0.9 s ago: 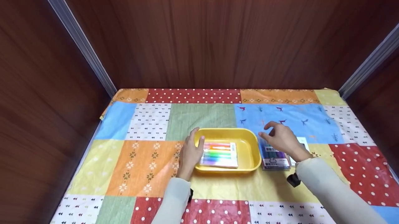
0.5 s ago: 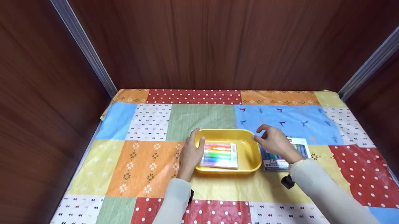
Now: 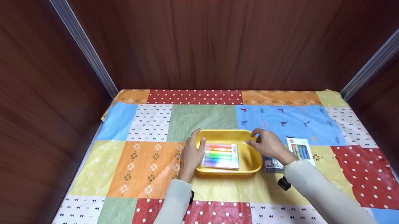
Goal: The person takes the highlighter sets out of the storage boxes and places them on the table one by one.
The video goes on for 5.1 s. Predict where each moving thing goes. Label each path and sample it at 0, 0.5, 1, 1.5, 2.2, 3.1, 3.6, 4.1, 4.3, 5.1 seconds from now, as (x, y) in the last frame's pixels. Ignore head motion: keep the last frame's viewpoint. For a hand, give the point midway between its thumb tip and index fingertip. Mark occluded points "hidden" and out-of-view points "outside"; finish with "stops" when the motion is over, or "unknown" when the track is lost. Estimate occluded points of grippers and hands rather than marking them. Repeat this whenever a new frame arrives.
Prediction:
right hand: (252, 137) (248, 137) (241, 139) (235, 142) (229, 143) (226, 145) (223, 146) (221, 150) stops

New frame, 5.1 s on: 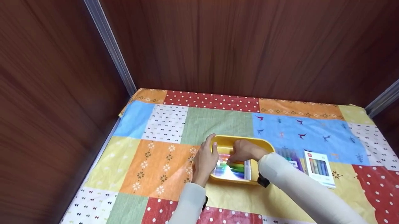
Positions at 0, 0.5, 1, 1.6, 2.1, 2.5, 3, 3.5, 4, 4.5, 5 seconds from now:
clear pack of rainbow highlighters: (231, 167) (232, 167) (237, 166) (243, 168) (250, 164) (258, 158) (269, 150) (283, 148) (300, 148) (317, 150) (329, 155)
right hand: (234, 158) (236, 156) (242, 157) (246, 160) (255, 156) (265, 150) (278, 144) (290, 141) (307, 141) (325, 144) (340, 148)

